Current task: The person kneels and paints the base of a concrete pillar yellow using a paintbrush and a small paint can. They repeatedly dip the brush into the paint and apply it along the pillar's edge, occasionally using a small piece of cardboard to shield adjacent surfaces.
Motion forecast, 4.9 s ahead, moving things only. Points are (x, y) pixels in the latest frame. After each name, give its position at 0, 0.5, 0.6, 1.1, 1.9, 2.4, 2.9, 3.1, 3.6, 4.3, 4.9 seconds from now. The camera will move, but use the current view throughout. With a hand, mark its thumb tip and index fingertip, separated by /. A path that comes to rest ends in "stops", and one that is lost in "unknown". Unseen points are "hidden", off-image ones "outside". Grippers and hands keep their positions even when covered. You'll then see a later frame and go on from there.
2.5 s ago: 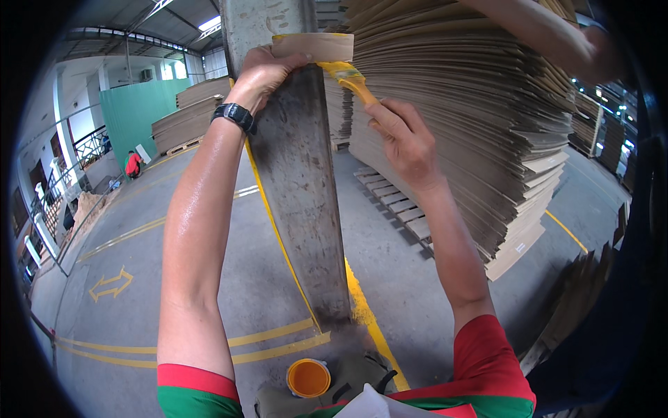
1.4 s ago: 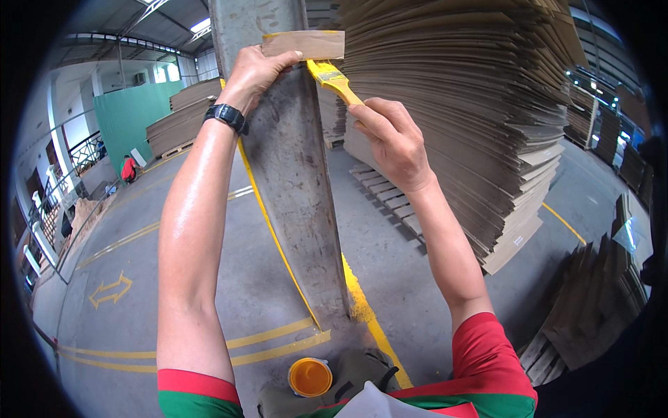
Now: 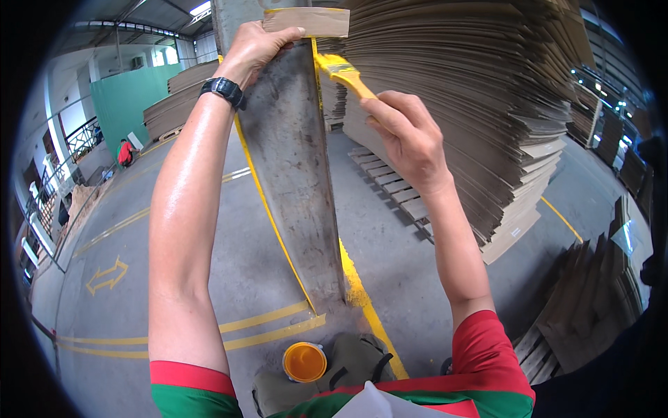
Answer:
yellow paintbrush with wooden handle: (350, 77) (388, 151) (390, 160) (392, 81) (376, 96) (393, 81) (340, 82) (343, 139) (368, 165) (402, 179) (411, 191)
narrow paint-edged cardboard strip: (307, 23) (294, 10) (263, 8) (190, 17) (185, 31) (140, 79) (184, 284) (195, 314) (230, 125) (270, 39) (267, 36)
left hand: (302, 31)/(289, 37) (282, 16)/(275, 21) (261, 17)/(247, 23) (180, 35)/(186, 35) (175, 57)/(188, 53) (129, 112)/(132, 104) (185, 296)/(181, 290) (197, 322)/(194, 317) (227, 147)/(221, 138) (261, 42)/(263, 47) (262, 42)/(263, 48)
right hand: (372, 127)/(368, 109) (415, 186)/(419, 173) (416, 193)/(420, 181) (408, 78)/(402, 67) (335, 43)/(330, 30) (385, 69)/(388, 49) (353, 122)/(353, 101) (357, 165)/(353, 147) (384, 185)/(386, 168) (418, 195)/(421, 184) (429, 206)/(431, 195)

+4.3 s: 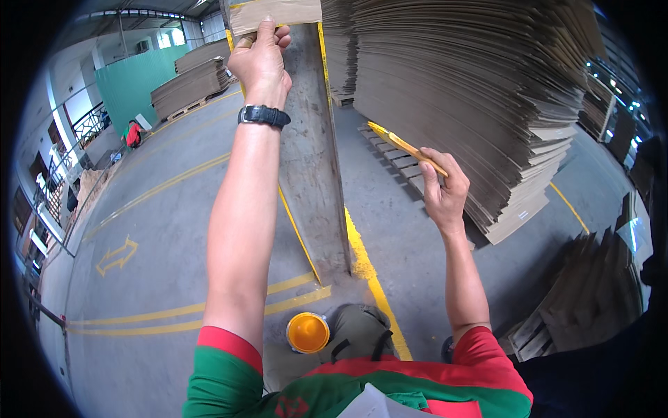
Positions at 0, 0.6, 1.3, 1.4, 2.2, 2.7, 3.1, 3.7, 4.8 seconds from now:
yellow paintbrush with wooden handle: (405, 146) (415, 160) (416, 162) (416, 160) (379, 80) (344, 38) (340, 122) (347, 111) (344, 112)
right hand: (421, 163)/(425, 152) (432, 175)/(434, 164) (433, 177)/(436, 167) (434, 174)/(436, 164) (395, 111)/(403, 91) (361, 78)/(356, 53) (344, 141)/(346, 130) (358, 125)/(353, 109) (354, 133)/(352, 116)

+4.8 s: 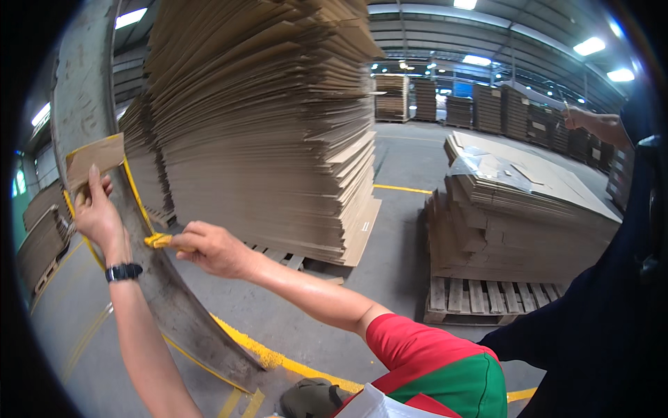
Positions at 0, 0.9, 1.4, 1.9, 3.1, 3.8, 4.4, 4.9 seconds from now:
yellow paintbrush with wooden handle: (167, 241) (228, 253) (240, 261) (241, 255) (247, 261) (252, 269) (256, 269) (230, 329)
narrow paint-edged cardboard strip: (95, 158) outside (142, 381) (168, 205) (109, 180) (98, 152) (94, 153) (109, 395)
left hand: (93, 168)/(96, 173) outside (152, 389)/(137, 377) (161, 211)/(147, 202) (100, 173)/(102, 165) (96, 138)/(96, 128) (91, 139)/(93, 129) unknown
right hand: (182, 255)/(173, 242) (247, 255)/(243, 247) (266, 257)/(259, 255) (271, 250)/(262, 248) (277, 257)/(268, 256) (280, 264)/(272, 263) (283, 265)/(274, 264) (253, 316)/(246, 314)

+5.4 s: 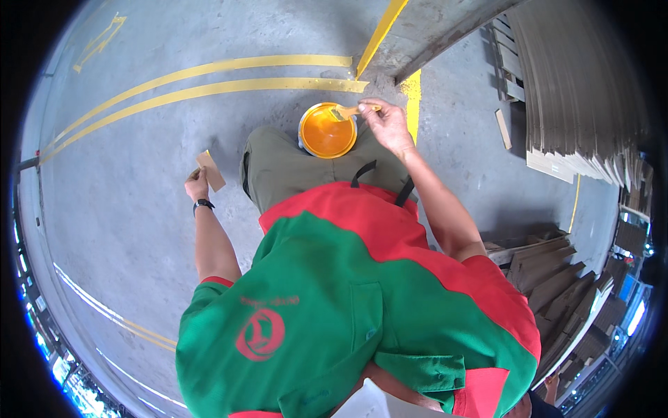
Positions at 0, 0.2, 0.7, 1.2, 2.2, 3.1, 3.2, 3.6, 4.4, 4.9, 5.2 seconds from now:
yellow paintbrush with wooden handle: (350, 112) (340, 119) (322, 128) (321, 125) (326, 119) (326, 126) stops
narrow paint-edged cardboard strip: (211, 170) (205, 169) (214, 179) (225, 189) stops
left hand: (203, 167)/(200, 170) (197, 168)/(198, 172) (204, 137)/(202, 143) (200, 152)/(199, 155) (124, 95)/(135, 69) unknown
right hand: (360, 108)/(359, 104) (345, 116)/(346, 113) (320, 131)/(322, 130) (319, 127)/(322, 122) (331, 121)/(335, 122) (324, 128)/(325, 126) stops

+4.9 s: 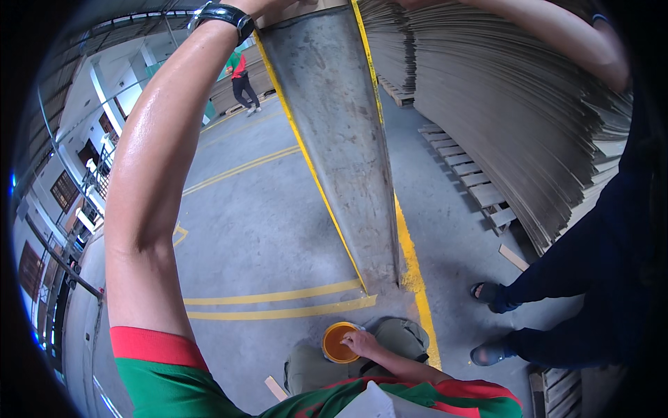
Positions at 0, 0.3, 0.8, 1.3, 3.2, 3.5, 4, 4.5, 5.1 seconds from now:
wide rectangular cardboard piece: (301, 8) (299, 9) outside outside hidden hidden hidden outside outside
left hand: outside outside (317, 9)/outside (319, 0)/outside (189, 289)/(191, 271) (230, 346)/(227, 333) (226, 336)/(226, 327) (170, 194)/(171, 168) (199, 202)/(201, 162)

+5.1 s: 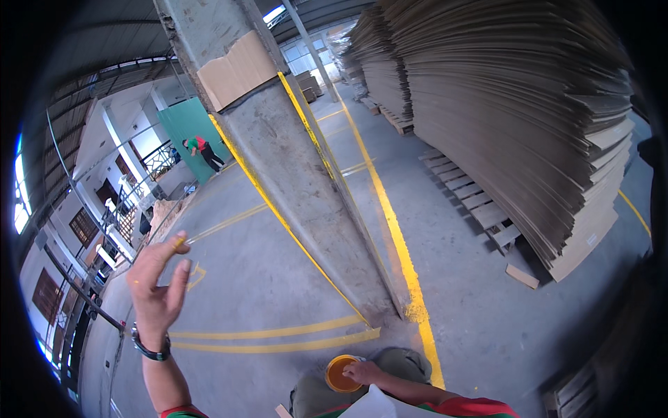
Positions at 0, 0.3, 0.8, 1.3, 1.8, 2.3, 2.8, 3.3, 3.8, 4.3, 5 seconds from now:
yellow paintbrush with wooden handle: (347, 372) (348, 371) (345, 374) (346, 376) (347, 373) (348, 370) (359, 362) (350, 376) (348, 341) (277, 144) (241, 136)
left hand: (183, 262)/(180, 235) (189, 243)/(186, 220) (165, 225)/(162, 202) (212, 322)/(209, 306) (279, 387)/(280, 380) (304, 387)/(305, 382) (298, 386)/(301, 381) (297, 386)/(299, 380) (289, 383)/(291, 377) (282, 388)/(282, 383) (281, 392)/(281, 389)
right hand: (343, 375)/(345, 372) (345, 372)/(346, 369) (343, 376)/(345, 372) (343, 383)/(345, 379) (346, 370)/(349, 367) (349, 369)/(354, 365) (365, 355)/(366, 358) (346, 378)/(350, 376) (367, 329)/(366, 337) (299, 158)/(299, 140) (266, 164)/(247, 154)

